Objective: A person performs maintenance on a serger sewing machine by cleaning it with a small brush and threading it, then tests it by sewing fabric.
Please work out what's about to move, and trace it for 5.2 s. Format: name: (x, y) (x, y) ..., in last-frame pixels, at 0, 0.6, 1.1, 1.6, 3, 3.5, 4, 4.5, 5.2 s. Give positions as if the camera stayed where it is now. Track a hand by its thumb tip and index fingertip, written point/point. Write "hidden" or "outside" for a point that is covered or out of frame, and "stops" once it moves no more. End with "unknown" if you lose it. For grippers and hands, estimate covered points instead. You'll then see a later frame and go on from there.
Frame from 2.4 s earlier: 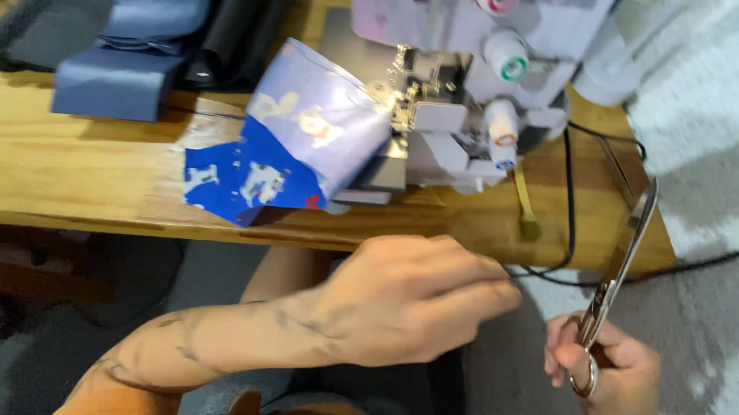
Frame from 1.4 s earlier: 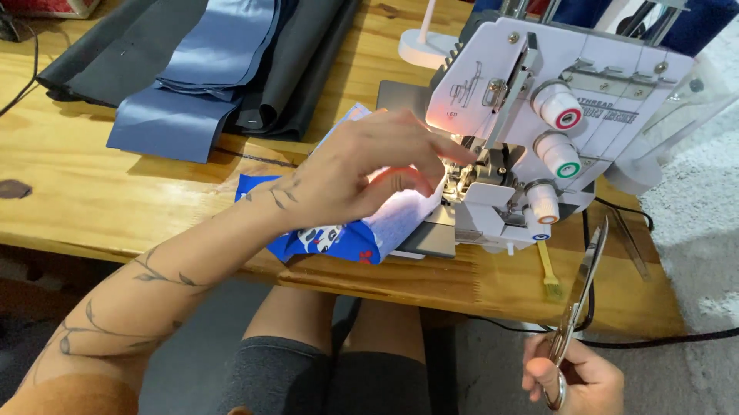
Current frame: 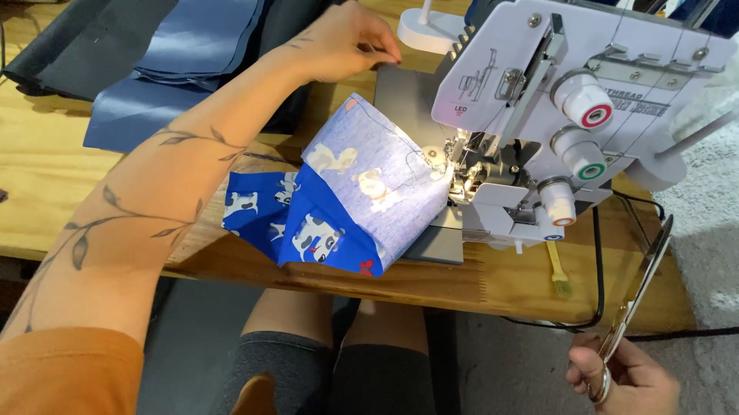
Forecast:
blue dog-print fabric: (344, 196) (342, 144) (308, 118) (278, 122) (91, 140) (85, 143) (44, 143) (13, 149) outside
metal scissors: (624, 317) (648, 332) (611, 359) hidden (319, 275) (245, 255) (67, 227) (51, 240) (68, 216)
left hand: (390, 59)/(398, 60) (392, 211)/(436, 189) (257, 142)/(327, 146) (231, 122)/(261, 138) (42, 158)/(74, 154) (44, 163)/(84, 155) (72, 156)/(80, 161) (37, 162)/(77, 169) (24, 169)/(72, 169)
right hand: (576, 346)/(577, 349) (573, 371)/(569, 371) (560, 395)/(544, 398) unknown

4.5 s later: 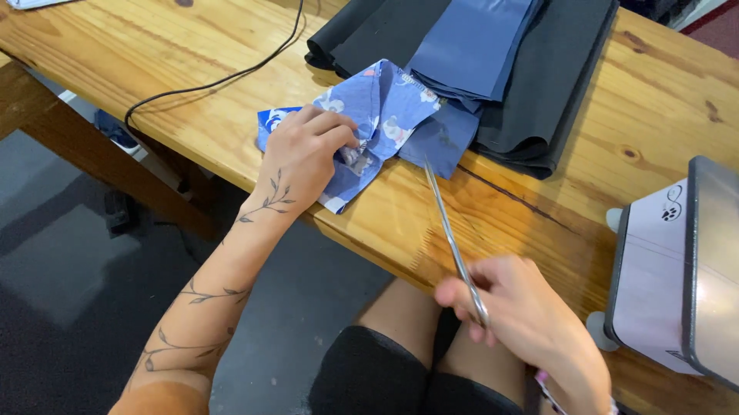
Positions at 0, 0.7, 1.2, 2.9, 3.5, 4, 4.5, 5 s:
blue dog-print fabric: (358, 129) (354, 133) (365, 136) outside outside outside hidden hidden
metal scissors: (455, 251) (465, 227) (469, 229) hidden hidden (428, 197) (400, 230) (400, 230)
left hand: (324, 131)/(350, 147) (322, 136)/(356, 148) (320, 138)/(357, 148) outside outside (221, 155)/(217, 149) (510, 244)/(516, 236) outside/(717, 281)
right hand: (429, 286)/(470, 314) (444, 254)/(465, 296) (443, 258)/(475, 299) unknown

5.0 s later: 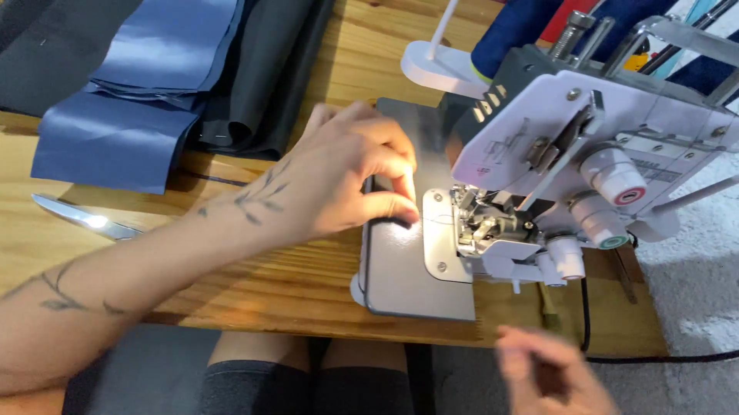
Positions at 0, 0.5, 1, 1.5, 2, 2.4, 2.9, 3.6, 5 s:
white serger front cover: (508, 261) (508, 261) (508, 261) (509, 302) (484, 321) (479, 322) (467, 327) (475, 322) (475, 322)
left hand: (416, 223)/(402, 214) (429, 147)/(422, 182) (415, 184)/(404, 186) (411, 164)/(402, 166) (385, 117)/(378, 114) (400, 115)/(389, 104) (401, 109)/(388, 102) (405, 113)/(390, 111) (407, 125)/(407, 110)
right hand: (505, 342)/(507, 335) (542, 275)/(558, 222) (524, 302)/(547, 251) (513, 307)/(574, 255) (505, 314)/(545, 265) (502, 308)/(540, 267) (504, 310)/(541, 284) (511, 339)/(568, 262) (559, 281)/(574, 266)

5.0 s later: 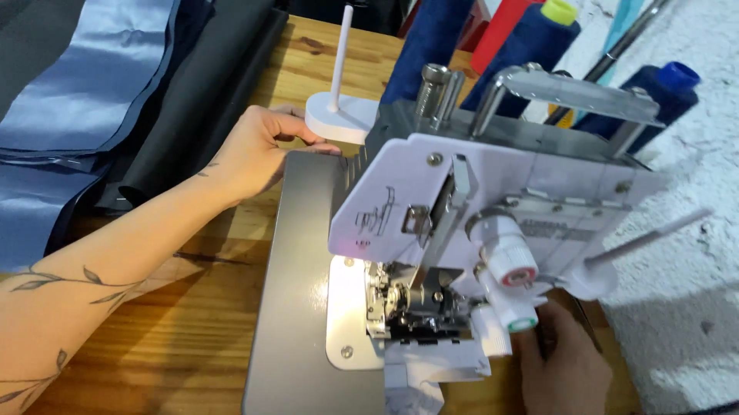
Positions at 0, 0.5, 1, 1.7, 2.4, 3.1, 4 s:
small yellow brush: hidden hidden outside (447, 391) (478, 412) (446, 412) (435, 379)
left hand: (333, 159)/(336, 142) (329, 152)/(327, 143) (330, 151)/(326, 143) (326, 153)/(327, 143) (329, 153)/(325, 140) (333, 143)/(318, 142) (332, 138)/(312, 147)
right hand: (518, 325)/(534, 307) (521, 312)/(528, 311) outside/(601, 411) (432, 390)/(455, 389) (476, 410)/(469, 388) outside (414, 372)/(429, 388)

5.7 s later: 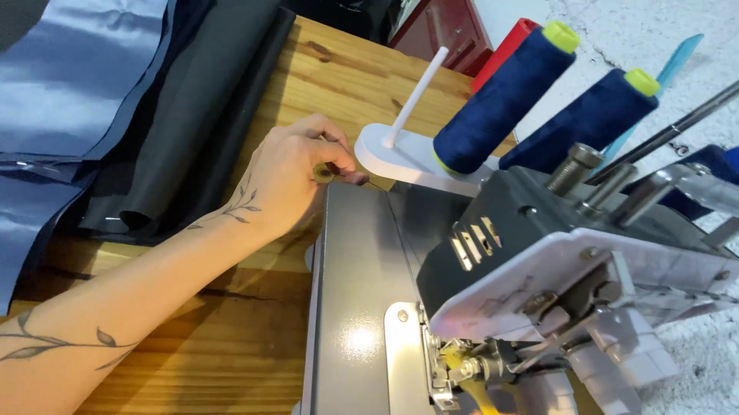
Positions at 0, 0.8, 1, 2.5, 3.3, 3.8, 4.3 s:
left hand: (337, 171)/(352, 174) (334, 165)/(352, 170) (334, 167)/(355, 168) (356, 163)/(345, 163) (334, 173)/(324, 184) (342, 173)/(317, 191) (365, 189)/(376, 166)

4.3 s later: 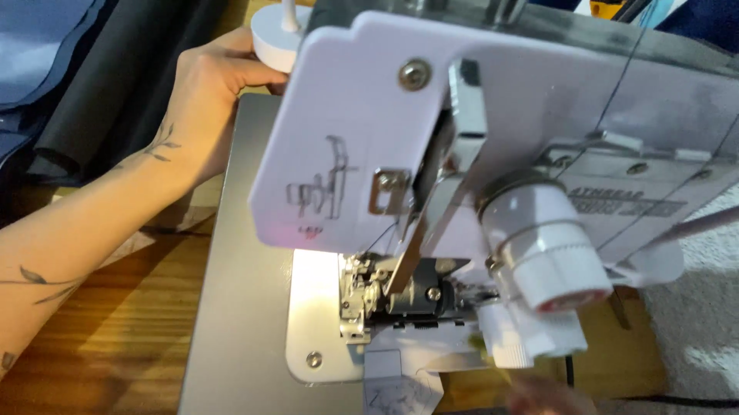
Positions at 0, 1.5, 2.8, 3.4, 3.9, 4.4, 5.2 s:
small yellow brush: (499, 369) outside outside (444, 396) hidden hidden (511, 341)
left hand: (310, 110)/(313, 78) (282, 104)/(279, 102) (280, 103)/(284, 95) (287, 104)/(289, 91) (275, 109)/(294, 86) (284, 119)/(300, 96) (256, 101)/(259, 93)
right hand: (505, 373)/(524, 398) outside outside outside/(454, 405) unknown

